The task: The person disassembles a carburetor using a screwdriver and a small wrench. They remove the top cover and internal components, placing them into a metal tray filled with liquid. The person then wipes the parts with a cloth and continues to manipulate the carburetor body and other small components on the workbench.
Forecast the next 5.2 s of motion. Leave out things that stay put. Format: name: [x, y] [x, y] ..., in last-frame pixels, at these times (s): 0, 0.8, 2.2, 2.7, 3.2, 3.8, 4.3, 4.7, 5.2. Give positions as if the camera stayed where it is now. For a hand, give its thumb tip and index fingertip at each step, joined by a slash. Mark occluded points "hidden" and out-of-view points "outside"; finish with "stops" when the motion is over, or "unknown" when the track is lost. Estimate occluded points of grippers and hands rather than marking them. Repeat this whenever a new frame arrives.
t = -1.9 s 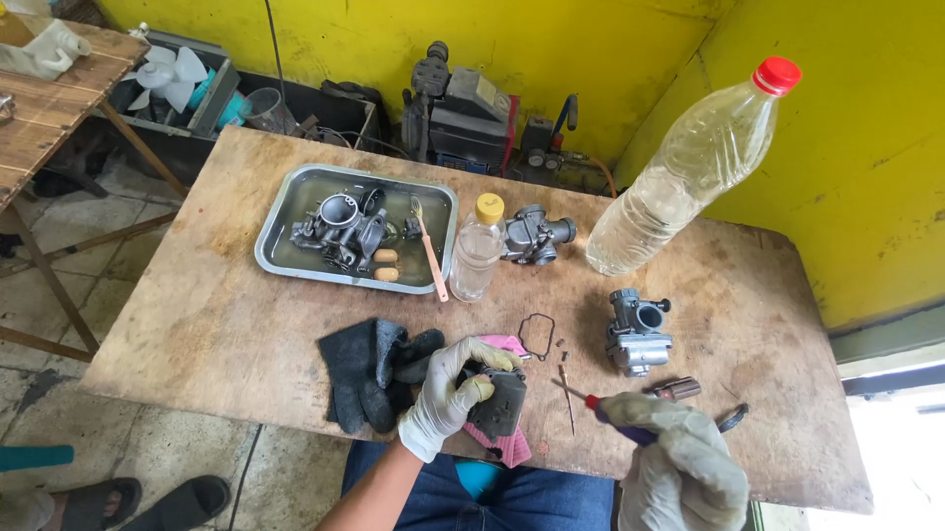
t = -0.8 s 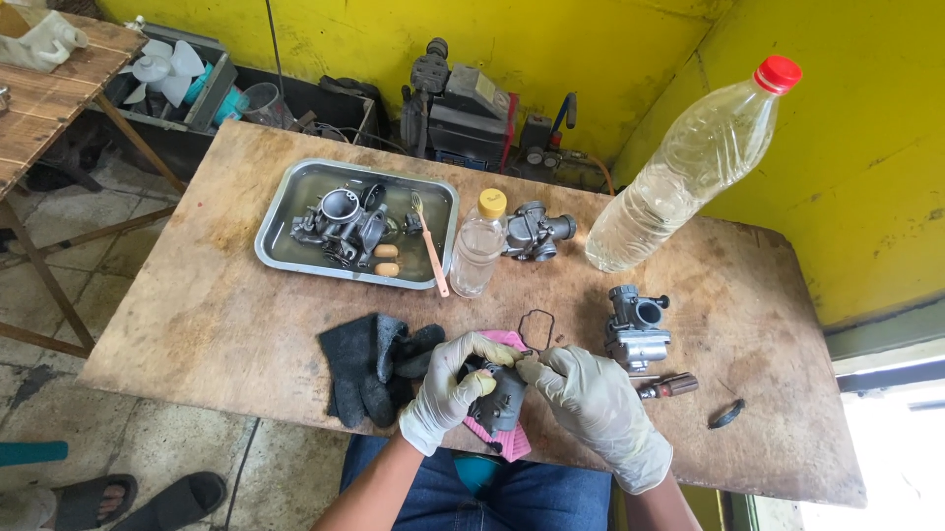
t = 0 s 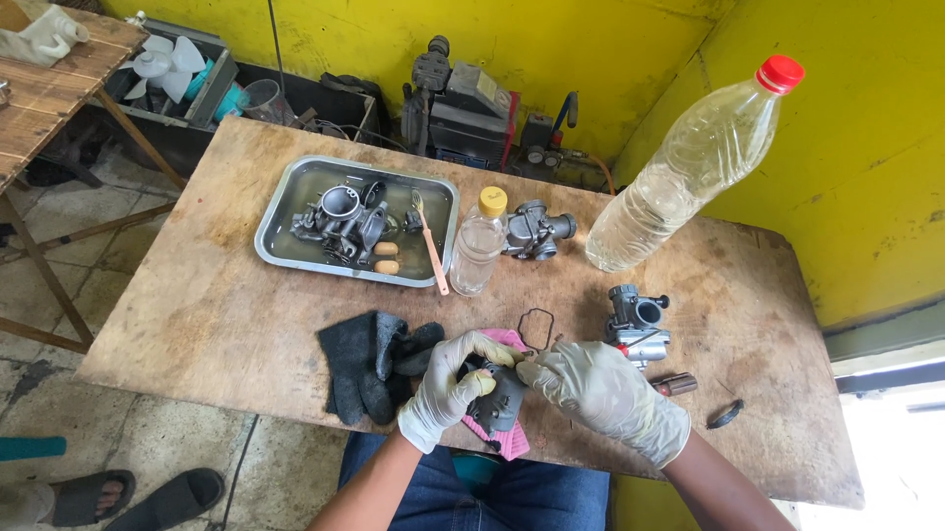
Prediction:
purple and red handled screwdriver: [622, 350] hidden [627, 344] [615, 389] [586, 410] [605, 443] [600, 440] [597, 440] [589, 442]
brown handled screwdriver: [669, 386] [669, 386] [506, 326] [464, 303] stops
right hand: [549, 362]/[525, 359] [572, 376]/[560, 380] [530, 344]/[536, 328] [617, 366]/[616, 379] [591, 419]/[615, 410] [642, 480]/[660, 473] [615, 477]/[637, 469] [660, 472]/[645, 460] [658, 484]/[637, 442]

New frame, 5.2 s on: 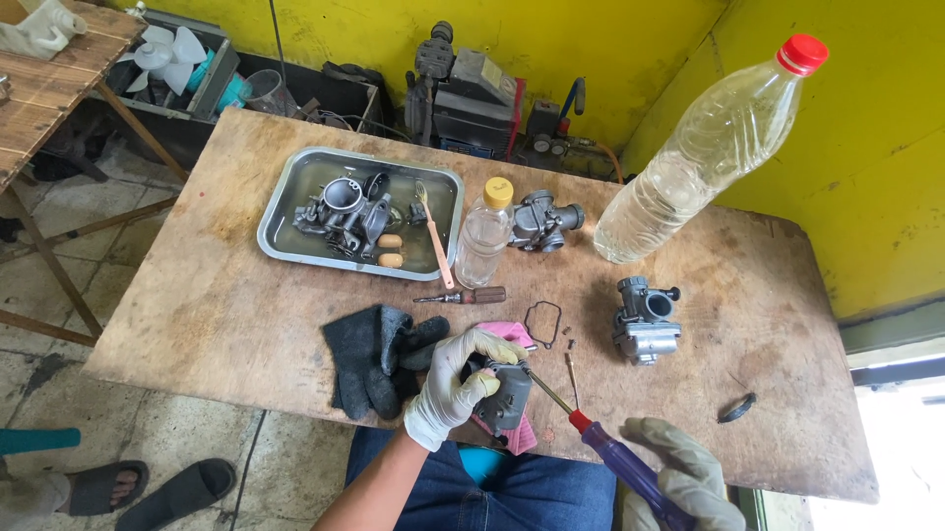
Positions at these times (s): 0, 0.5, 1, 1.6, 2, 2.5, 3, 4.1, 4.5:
gray carburetor bowl cover: [506, 398] [508, 399] [510, 400] [511, 400] [508, 401] [500, 409] [503, 417] stops
purple and red handled screwdriver: [596, 437] [598, 424] [592, 420] [588, 419] [593, 428] [622, 385] [631, 363] [623, 365] [618, 362]
right hand: [667, 480]/[646, 437] [651, 465]/[654, 436] [655, 500]/[656, 471] [611, 436]/[617, 450] [625, 450]/[620, 455] [540, 383]/[529, 361] [542, 383]/[542, 384] [543, 395]/[537, 387] [545, 393]/[536, 380]

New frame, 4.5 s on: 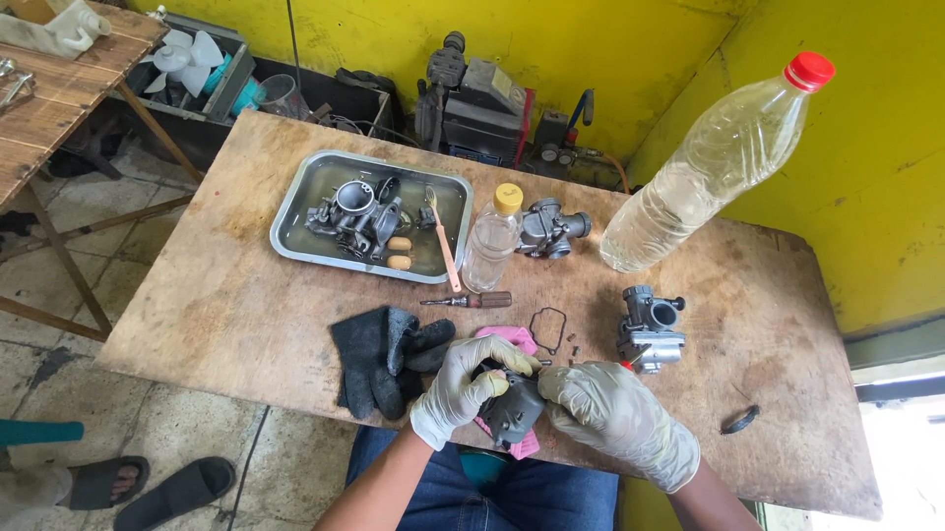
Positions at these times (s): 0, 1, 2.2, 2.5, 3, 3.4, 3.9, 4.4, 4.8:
gray carburetor bowl cover: [514, 410] [482, 397] [602, 406] [596, 398] [581, 416] stops
purple and red handled screwdriver: [625, 367] [629, 370] [729, 465] [743, 468] [650, 365] [642, 360] [614, 327] [629, 368] [589, 382]
thin black rubber gasket: [548, 329] [548, 329] [548, 329] [548, 329] [546, 327] [548, 327] [561, 305] [552, 369] [525, 395]
left hand: [509, 375]/[526, 369] [505, 362]/[519, 360] [503, 363]/[519, 359] [502, 364]/[518, 360] [499, 358]/[521, 362] stops
right hand: [552, 396]/[543, 383] [539, 390]/[533, 368] [610, 442]/[631, 391] [614, 435]/[633, 372] [557, 362]/[574, 361] [553, 356]/[571, 356] [582, 316]/[588, 321] [583, 359]/[593, 385] [560, 380]/[560, 398]

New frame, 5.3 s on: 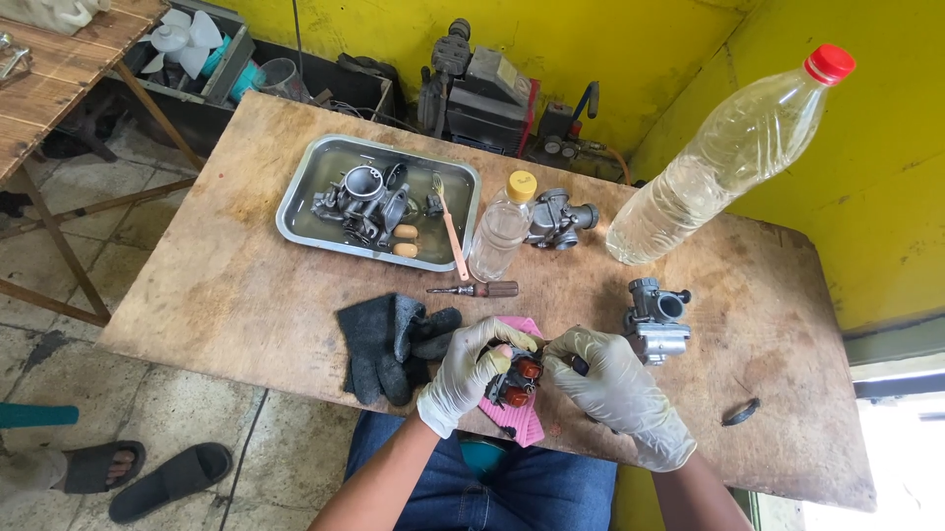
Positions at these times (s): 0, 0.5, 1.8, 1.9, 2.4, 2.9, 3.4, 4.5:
purple and red handled screwdriver: [579, 364] [581, 364] [659, 354] [668, 352] [660, 361] [611, 383] [559, 419] hidden
thin black rubber gasket: [527, 369] [531, 366] [576, 341] [586, 330] [590, 347] [571, 343] [520, 380] [548, 373]
right hand: [553, 359]/[549, 365] [553, 360]/[551, 365] [614, 334]/[608, 345] [629, 337]/[622, 349] [622, 355]/[615, 351] [570, 377]/[565, 376] [525, 408]/[521, 403] [530, 410]/[532, 406]

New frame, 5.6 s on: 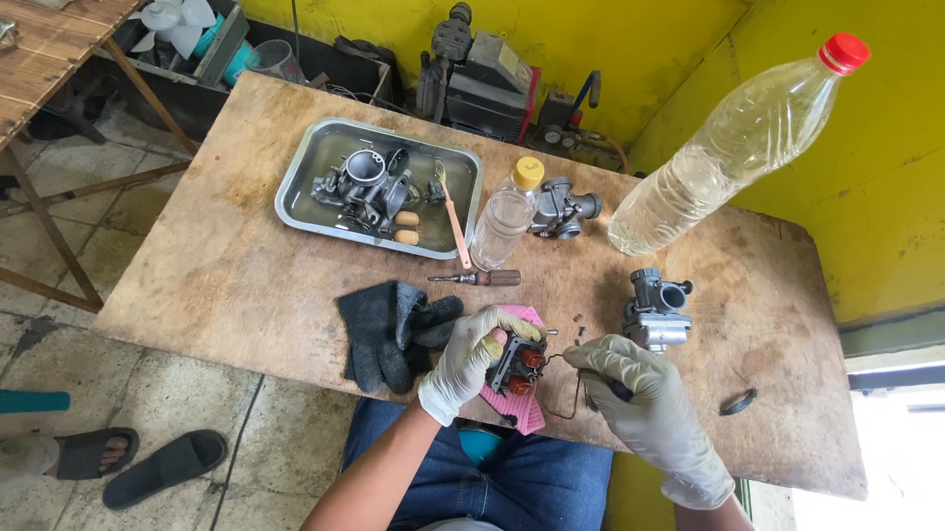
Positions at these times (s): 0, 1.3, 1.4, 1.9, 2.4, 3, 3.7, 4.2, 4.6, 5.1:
purple and red handled screwdriver: [619, 388] [589, 402] [593, 414] [621, 403] [594, 426] [606, 428] [582, 417] [568, 411] stops
thin black rubber gasket: [558, 386] [526, 386] [525, 392] [569, 358] [553, 374] [518, 370] stops
left hand: [501, 335]/[531, 338] [505, 336]/[531, 336] [505, 335]/[531, 336] [505, 335]/[533, 335] [506, 336]/[529, 337] [531, 351]/[532, 337] [521, 338]/[530, 335] stops
right hand: [580, 374]/[568, 359] [559, 391]/[548, 380] [557, 404]/[557, 406] [602, 392]/[591, 396] [575, 411]/[575, 415] [514, 391]/[521, 401] [525, 400]/[550, 382] [527, 391]/[549, 357] [526, 395]/[549, 357] [536, 386]/[547, 350]

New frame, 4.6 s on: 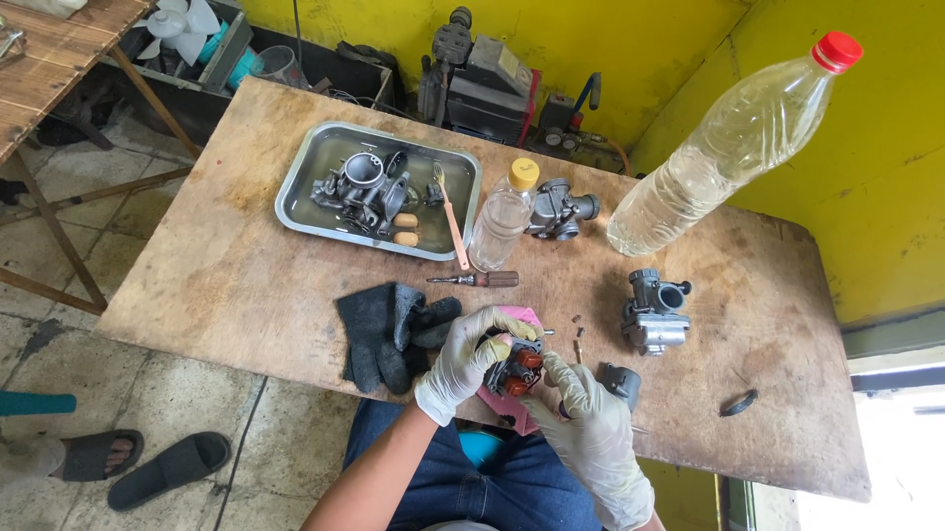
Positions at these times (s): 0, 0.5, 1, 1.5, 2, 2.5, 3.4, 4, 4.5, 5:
carburetor body with orange floats: [514, 367] [514, 366] [512, 366] [511, 366] [506, 364] [506, 365] [513, 366] [512, 363] [537, 357] [574, 293]
purple and red handled screwdriver: [565, 410] [567, 408] [563, 409] [562, 412] hidden hidden [626, 409] [623, 398] [649, 394] [678, 346]
thin black rubber gasket: [515, 370] [515, 369] [514, 369] [514, 369] hidden hidden [517, 367] [520, 367] [545, 363] hidden
left hand: [512, 339]/[528, 338] [514, 340]/[530, 337] [519, 353]/[526, 339] [518, 348]/[524, 337] [514, 344]/[525, 334] [511, 346]/[528, 332] [511, 338]/[526, 326] [486, 338]/[521, 302] [450, 326]/[484, 280] [456, 310]/[490, 277]
right hand: [525, 396]/[547, 358] [535, 388]/[545, 351] [537, 386]/[544, 345] [512, 407]/[547, 344] [516, 366]/[527, 331] [512, 355]/[522, 327] [495, 404]/[535, 321] [505, 391]/[531, 322] [523, 386]/[560, 325] [562, 326]/[600, 269]

